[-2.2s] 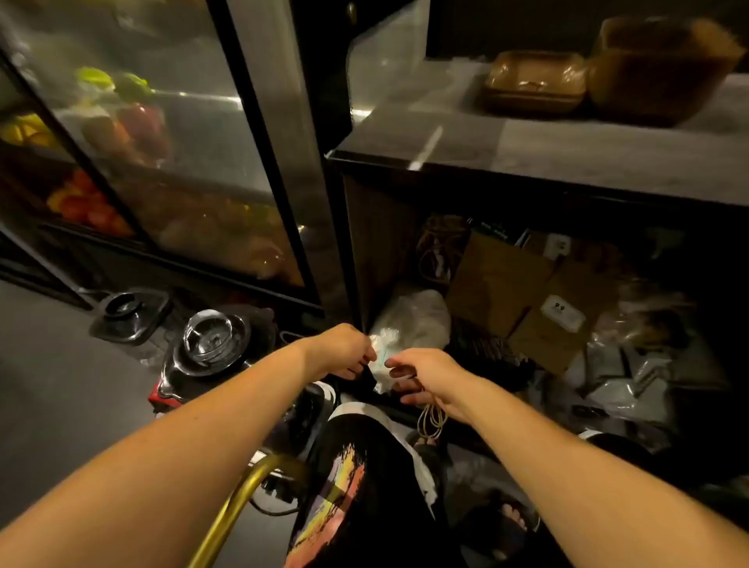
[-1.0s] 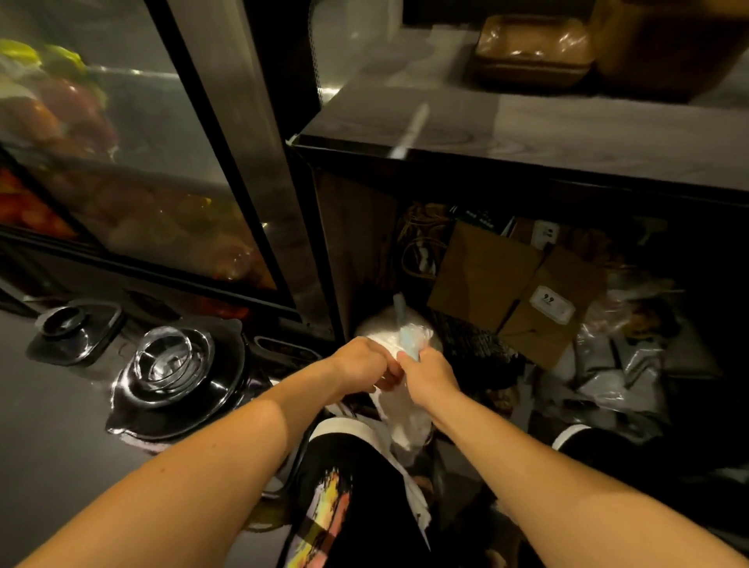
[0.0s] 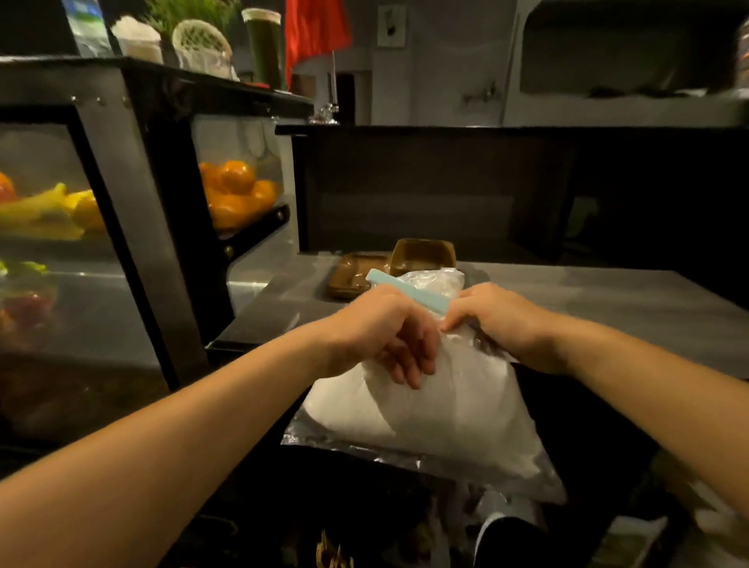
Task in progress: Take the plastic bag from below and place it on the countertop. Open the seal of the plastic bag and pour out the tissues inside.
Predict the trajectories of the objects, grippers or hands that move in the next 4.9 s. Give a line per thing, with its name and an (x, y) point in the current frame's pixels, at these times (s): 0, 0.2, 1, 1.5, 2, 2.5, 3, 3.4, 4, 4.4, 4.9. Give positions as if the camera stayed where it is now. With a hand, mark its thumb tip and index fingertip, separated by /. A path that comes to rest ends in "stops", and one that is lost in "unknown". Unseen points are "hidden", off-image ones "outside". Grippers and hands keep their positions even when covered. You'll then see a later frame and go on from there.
clear plastic bag: (427, 392) (459, 315) (522, 245) (499, 263) (499, 277) (501, 289) (498, 291) (498, 291) (493, 296) stops
light blue sealing clip: (410, 292) (458, 210) (523, 177) (490, 190) (499, 223) (541, 225) (508, 258) (507, 256) stops
pile of white tissues: (421, 408) (452, 329) (514, 263) (496, 278) (494, 292) (494, 305) (490, 307) (490, 306) (487, 314) stops
left hand: (416, 341)/(434, 360) (444, 256)/(458, 278) (528, 183)/(521, 180) (497, 203)/(502, 204) (505, 222)/(503, 214) (509, 249)/(515, 240) (545, 212)/(539, 229) (545, 212)/(541, 227) (538, 211)/(537, 228) stops
right hand: (432, 326)/(428, 335) (473, 254)/(474, 267) (525, 188)/(543, 203) (498, 191)/(503, 169) (523, 242)/(523, 230) (544, 229)/(539, 225) (541, 214)/(530, 227) (542, 210)/(533, 222) (538, 211)/(523, 225) (540, 213)/(527, 225) (542, 206)/(528, 221)

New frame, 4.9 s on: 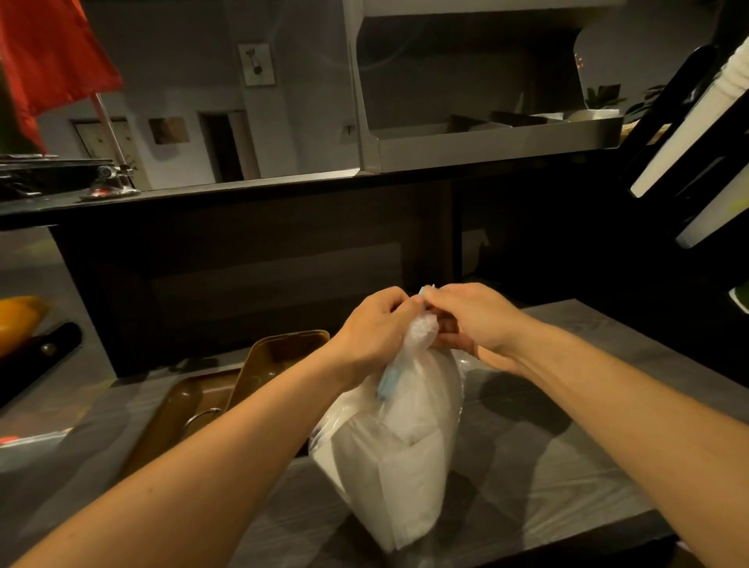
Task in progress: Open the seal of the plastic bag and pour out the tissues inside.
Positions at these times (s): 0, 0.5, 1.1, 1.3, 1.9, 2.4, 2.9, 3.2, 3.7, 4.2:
clear plastic bag: (393, 427) (400, 432) (403, 425) (404, 429) (402, 434) stops
light blue sealing clip: (398, 363) (405, 344) (408, 354) (409, 361) (409, 377) (402, 371) (403, 373) (403, 368) (414, 346) (411, 338)
pile of white tissues: (390, 454) (403, 454) (403, 449) (404, 451) (402, 454) (405, 454) stops
left hand: (420, 292)/(421, 318) (397, 287)/(398, 319) (400, 296)/(404, 313) (402, 296)/(408, 312) (414, 317)/(414, 339) (409, 303)/(415, 328) (404, 302)/(410, 332) (407, 299)/(414, 329) (406, 361)/(392, 393) (387, 344)/(385, 379)
right hand: (422, 290)/(409, 312) (392, 364)/(401, 383) (417, 296)/(411, 317) (393, 288)/(394, 306) (399, 316)/(397, 325) (398, 299)/(396, 315) (398, 302)/(394, 317) (399, 300)/(394, 315) (433, 300)/(424, 314) (405, 340)/(412, 381)

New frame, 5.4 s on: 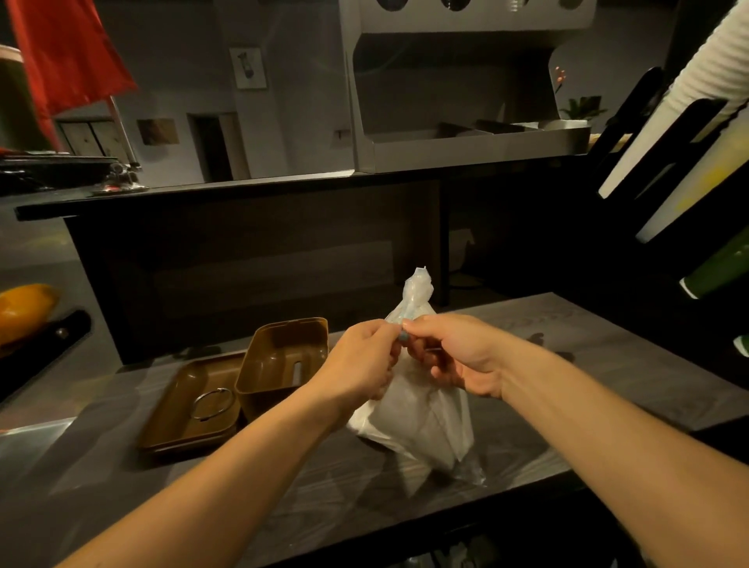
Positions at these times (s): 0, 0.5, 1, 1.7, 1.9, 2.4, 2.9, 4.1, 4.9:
clear plastic bag: (418, 401) (412, 398) (414, 404) (412, 404) (409, 396) (406, 388) (408, 388) (410, 380) (413, 380)
light blue sealing clip: (412, 310) (402, 310) (402, 304) (403, 311) (403, 312) (402, 317) (398, 321) (402, 280) (463, 303)
pile of white tissues: (418, 419) (412, 417) (413, 418) (412, 421) (409, 415) (406, 403) (408, 404) (411, 397) (411, 397)
left hand: (397, 327)/(399, 351) (411, 343)/(410, 368) (413, 341)/(411, 361) (416, 346)/(412, 366) (387, 326)/(392, 343) (388, 270)/(403, 294) (386, 266)/(384, 300) (348, 245)/(352, 270) (387, 319)/(416, 289)
right hand: (399, 325)/(399, 342) (405, 337)/(407, 356) (406, 350)/(406, 364) (405, 347)/(404, 367) (403, 341)/(408, 363) (427, 309)/(430, 331) (381, 288)/(390, 304) (443, 243)/(433, 253) (476, 316)/(479, 322)

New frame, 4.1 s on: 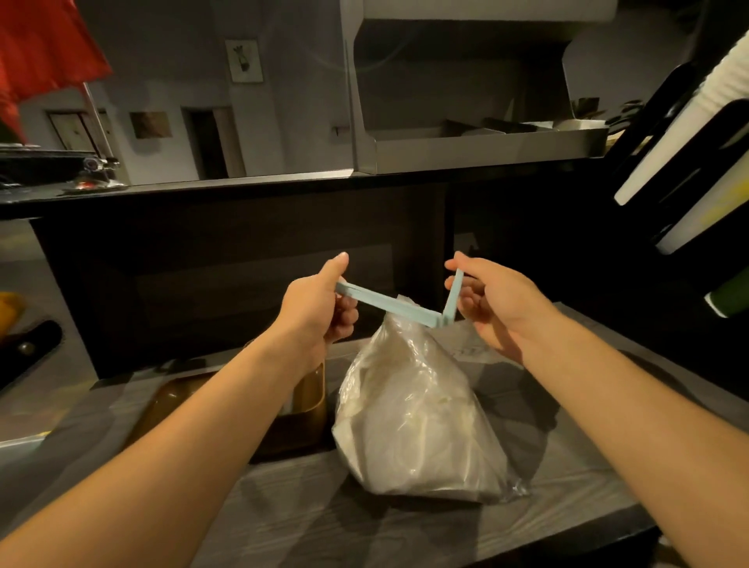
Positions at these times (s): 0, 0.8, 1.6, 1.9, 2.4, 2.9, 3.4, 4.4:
clear plastic bag: (415, 410) (418, 411) (417, 394) (419, 402) (424, 344) (419, 372) (454, 317) (441, 360)
light blue sealing clip: (415, 312) (475, 323) (480, 345) (485, 362) (485, 362) (485, 362) hidden hidden
pile of white tissues: (415, 427) (415, 427) (416, 423) (418, 429) (429, 417) (424, 419) (467, 349) (437, 348)
left hand: (347, 255)/(351, 284) (389, 338)/(422, 305) (379, 278)/(386, 288) (425, 334)/(416, 317) (401, 289)/(369, 267) (420, 229)/(432, 275) (427, 189)/(446, 211) (387, 290)/(390, 313)
right hand: (453, 255)/(442, 265) (485, 331)/(487, 338) (385, 323)/(392, 309) (420, 312)/(408, 283) (487, 246)/(488, 246) (463, 345)/(462, 397) (504, 312)/(468, 327) (461, 297)/(444, 275)

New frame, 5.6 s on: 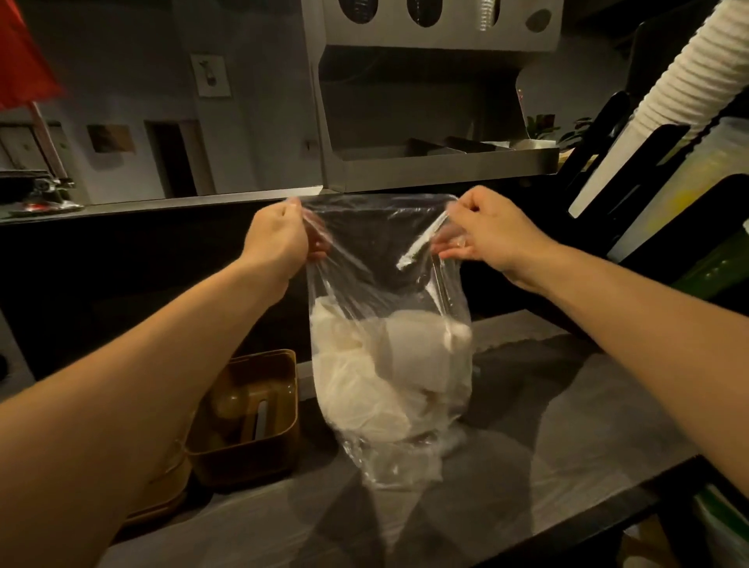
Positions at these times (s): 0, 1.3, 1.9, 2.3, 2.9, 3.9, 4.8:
clear plastic bag: (389, 316) (409, 306) (388, 340) (390, 323) (405, 272) (398, 282) (375, 317)
pile of white tissues: (389, 372) (415, 395) (413, 416) (409, 433) stops
left hand: (293, 197)/(318, 219) (415, 333)/(382, 290) (347, 275)/(360, 287) (358, 292)/(366, 310) (372, 303)/(370, 318) (358, 308)/(370, 308) (374, 277)/(374, 292)
right hand: (441, 209)/(443, 219) (431, 259)/(403, 251) (395, 393)/(395, 337) (381, 360)/(392, 327) (415, 291)/(405, 296) (403, 316)/(396, 334) (364, 333)/(355, 287)

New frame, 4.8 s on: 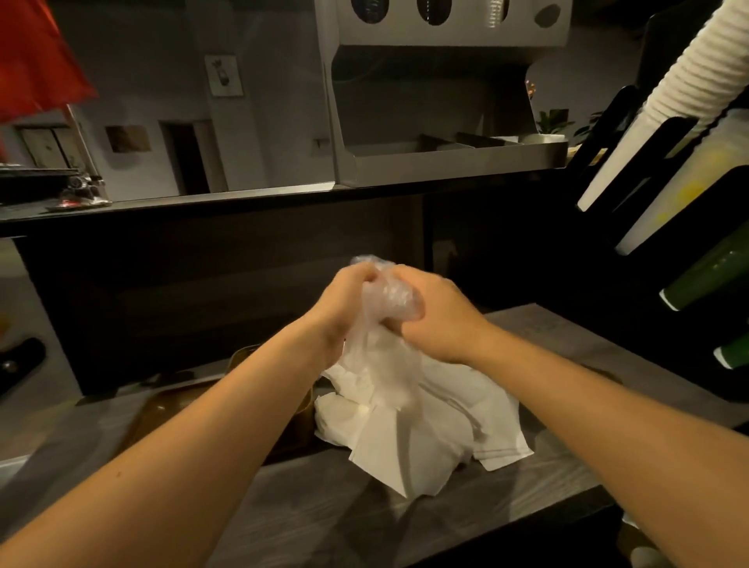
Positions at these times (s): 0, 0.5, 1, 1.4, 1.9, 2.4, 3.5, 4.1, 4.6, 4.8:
clear plastic bag: (384, 305) (376, 287) (384, 284) (377, 298) (378, 304) (367, 298) (187, 308) (210, 346) (197, 339) (197, 339)
light blue sealing clip: (461, 348) (461, 348) (461, 348) (439, 338) (453, 341) (387, 275) (210, 314) (227, 356) stops
left hand: (383, 266)/(383, 281) (371, 288)/(374, 268) (376, 293)/(390, 267) (371, 300)/(356, 285) (371, 307)/(358, 293) (362, 300)/(362, 291) (174, 322)/(164, 308) (186, 366)/(190, 345) (209, 364)/(205, 373) (207, 364)/(198, 356)
right hand: (374, 319)/(366, 276) (389, 277)/(376, 288) (441, 296)/(427, 286) (457, 350)/(462, 349) (473, 349)/(474, 345) (409, 286)/(412, 311) (228, 299)/(238, 286) (232, 359)/(230, 360) (239, 385)/(242, 384) (245, 386)/(246, 385)

